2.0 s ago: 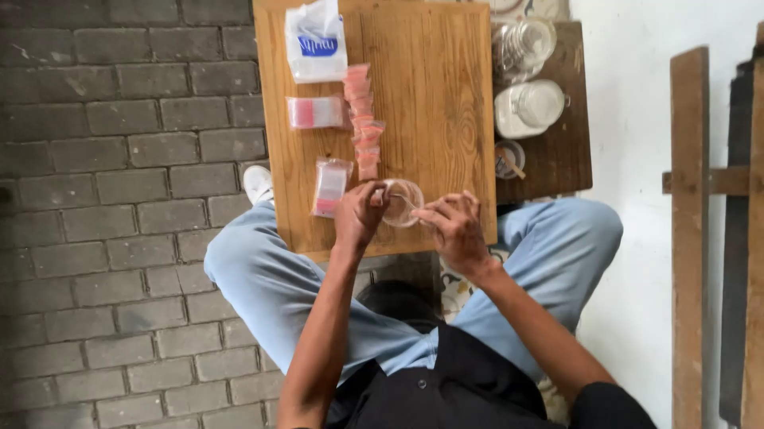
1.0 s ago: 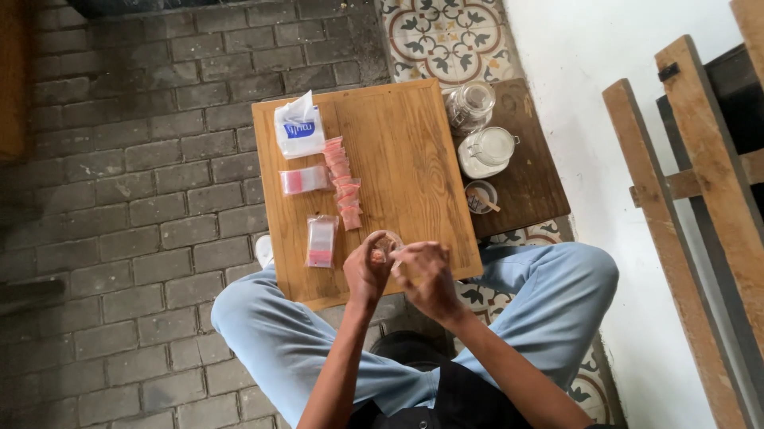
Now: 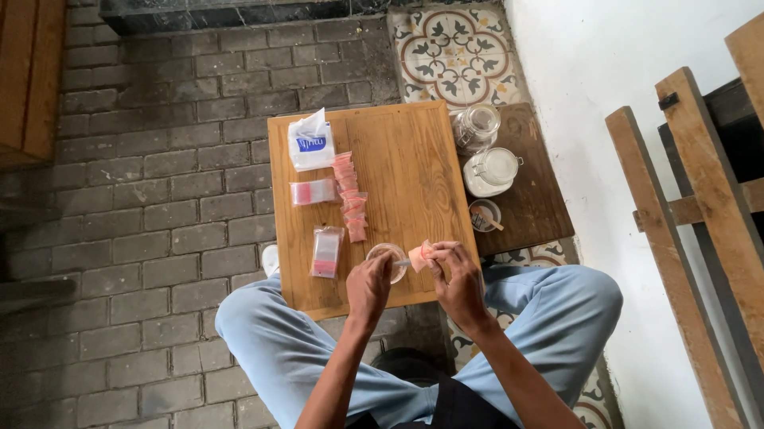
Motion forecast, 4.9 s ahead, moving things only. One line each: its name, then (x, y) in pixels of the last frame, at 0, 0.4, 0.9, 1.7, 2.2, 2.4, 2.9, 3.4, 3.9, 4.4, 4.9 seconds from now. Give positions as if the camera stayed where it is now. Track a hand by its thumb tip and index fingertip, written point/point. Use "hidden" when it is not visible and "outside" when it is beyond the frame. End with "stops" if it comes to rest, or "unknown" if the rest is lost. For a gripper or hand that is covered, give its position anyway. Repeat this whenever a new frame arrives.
small zip bag of pink powder: (420, 256) (412, 254) (398, 253) (407, 252) (403, 255) (405, 251) (401, 235) (394, 246) (398, 255) (401, 260) (399, 263)
left hand: (393, 262)/(394, 257) (390, 256)/(392, 258) (395, 259)/(394, 246) (398, 255)/(400, 249) (390, 255)/(393, 253) (393, 257)/(396, 254) (381, 247)/(380, 233) (389, 250)/(391, 242) (392, 255)/(393, 251) (405, 259)/(405, 258) (408, 263)/(406, 267)
right hand: (428, 259)/(429, 260) (418, 258)/(420, 258) (410, 254)/(410, 258) (416, 252)/(418, 255) (408, 253)/(405, 251) (407, 252)/(409, 253) (410, 233)/(410, 233) (398, 246)/(398, 243) (402, 250)/(402, 249) (407, 253)/(407, 257) (404, 263)/(405, 264)

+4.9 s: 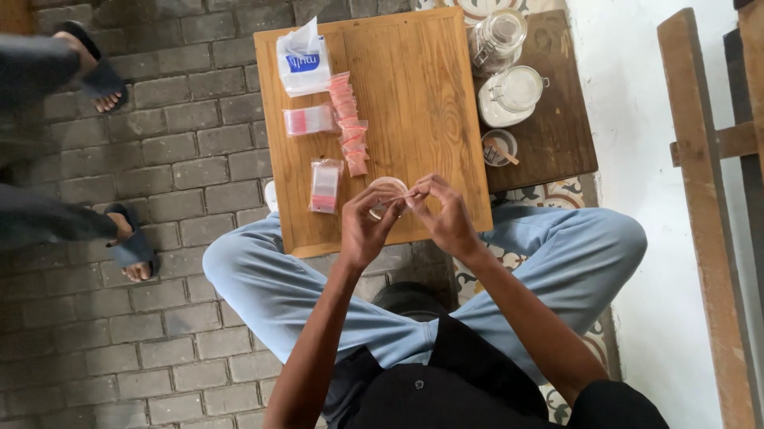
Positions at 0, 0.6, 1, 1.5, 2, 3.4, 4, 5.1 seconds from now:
small zip bag of pink powder: (399, 198) (382, 189) (378, 179) (382, 179) (372, 174) (353, 170) stops
left hand: (408, 198)/(406, 202) (379, 191)/(384, 188) (374, 175)/(378, 175) (377, 178)/(379, 176) (377, 186)/(370, 163) (331, 164)/(336, 152) (290, 191)/(351, 157) (335, 200)/(307, 177)
right hand: (405, 198)/(407, 199) (387, 188)/(386, 187) (379, 176)/(378, 174) (381, 177)/(380, 174) (371, 172)/(370, 167) (369, 153)/(367, 135) (383, 212)/(381, 167) (387, 206)/(381, 192)

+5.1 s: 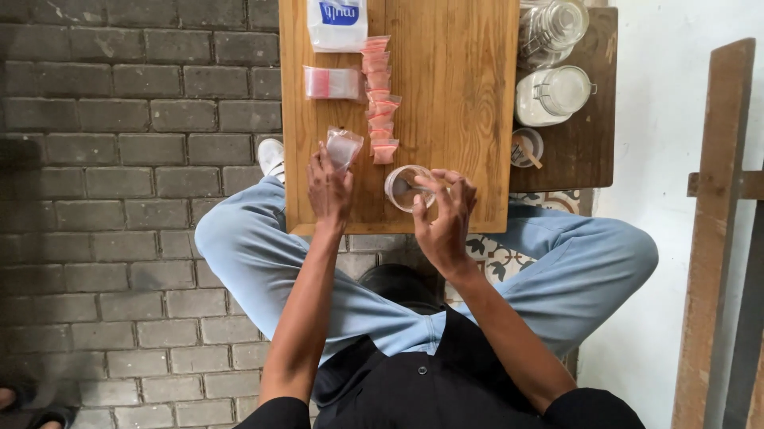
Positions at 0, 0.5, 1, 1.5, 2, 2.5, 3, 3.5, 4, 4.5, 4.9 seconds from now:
pack of empty zip bags: (340, 153) (362, 178) (370, 182) (368, 184) (368, 182) (361, 179) (360, 184) (357, 176) (354, 185) stops
small clear zip bag: hidden hidden hidden hidden hidden hidden (377, 180) (423, 167) (413, 193) (402, 193) (426, 184)
left hand: (347, 175)/(322, 145) (361, 192)/(347, 166) (369, 195)/(361, 171) (367, 196)/(359, 171) (369, 196)/(361, 168) (368, 182)/(360, 162) (365, 179)/(358, 183) (376, 174)/(349, 146) (414, 195)/(415, 186) (413, 192)/(401, 169) (432, 197)/(428, 194)
right hand: (419, 197)/(416, 182) (391, 180)/(374, 178) (387, 187)/(383, 183) (377, 186)/(375, 183) (376, 183)/(375, 175) (372, 178)/(367, 177) (379, 175)/(378, 172) (440, 169)/(434, 166) (415, 197)/(414, 190) (418, 195)/(417, 193) (425, 203)/(425, 198)

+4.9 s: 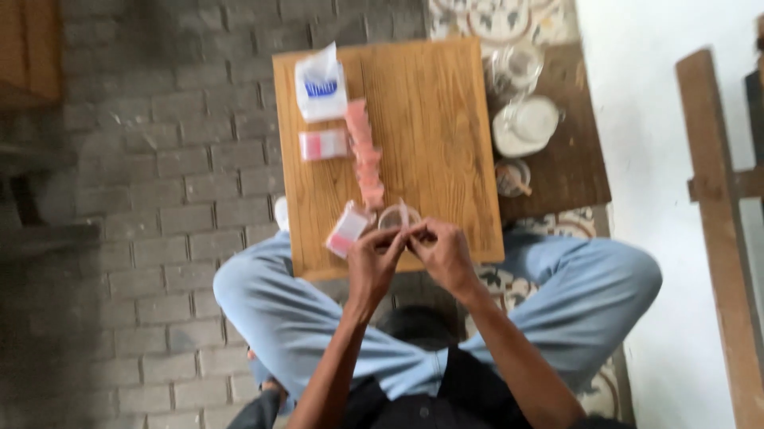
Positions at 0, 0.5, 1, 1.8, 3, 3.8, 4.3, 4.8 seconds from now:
small clear zip bag: (405, 222) (411, 211) (406, 219) (406, 230) (400, 244) (414, 235) (416, 232) (409, 236)
left hand: (409, 233)/(407, 231) (421, 224)/(418, 221) (409, 228)/(410, 225) (411, 229)/(410, 223) (405, 240)/(400, 242) (417, 250)/(410, 213) (406, 247)/(403, 234) (401, 251)/(402, 234)
right hand: (407, 239)/(406, 234) (410, 230)/(411, 227) (409, 234)/(408, 228) (410, 237)/(410, 227) (410, 237)/(405, 238) (422, 239)/(412, 236) (411, 251)/(405, 251) (405, 252)/(410, 249)

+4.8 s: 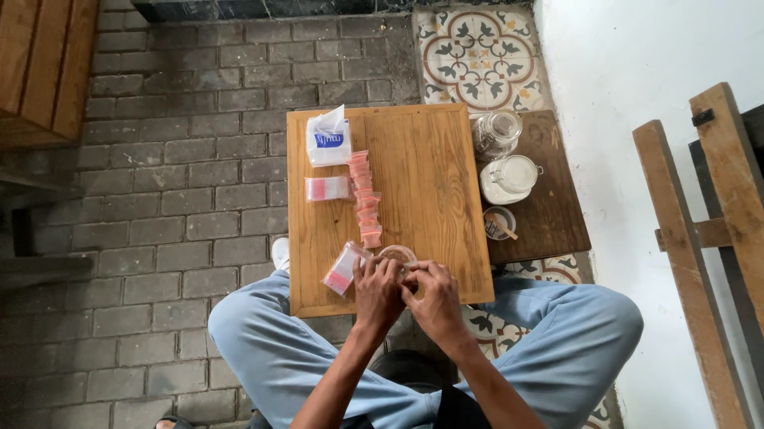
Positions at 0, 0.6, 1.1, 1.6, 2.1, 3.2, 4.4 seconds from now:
small metal spoon: hidden hidden hidden hidden (411, 266) (404, 281) (399, 271)
small clear zip bag: (405, 274) (402, 272) (409, 267) (410, 267) (384, 271) stops
left hand: (397, 289)/(398, 272) (396, 288)/(394, 274) (404, 272)/(402, 272) (402, 277)/(400, 281) (398, 270)/(382, 273) (386, 265)/(388, 246) (384, 263)/(387, 243)
right hand: (401, 288)/(406, 285) (403, 284)/(404, 283) (404, 274)/(398, 278) (396, 277)/(391, 286) (439, 250)/(443, 264) (414, 296)/(406, 292) (412, 288)/(403, 282)

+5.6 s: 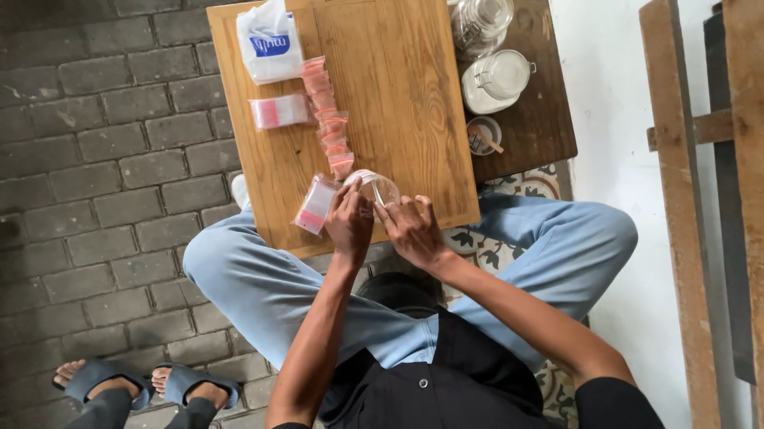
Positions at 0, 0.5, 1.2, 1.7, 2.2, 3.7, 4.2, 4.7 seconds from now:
small clear zip bag: (364, 207) (366, 216) (373, 217) (369, 214) (355, 208) (336, 221) (353, 229) (390, 232)
left hand: (364, 198)/(362, 204) (365, 198)/(365, 208) (386, 203)/(382, 215) (372, 195)/(371, 209) (357, 193)/(359, 174) (346, 204)/(341, 202) (353, 215)/(352, 197) (389, 229)/(382, 181)
right hand: (389, 219)/(378, 207) (391, 217)/(384, 199) (399, 223)/(398, 222) (405, 220)/(393, 214) (395, 205)/(384, 205) (388, 200)/(391, 187) (409, 209)/(409, 221) (392, 232)/(386, 228)

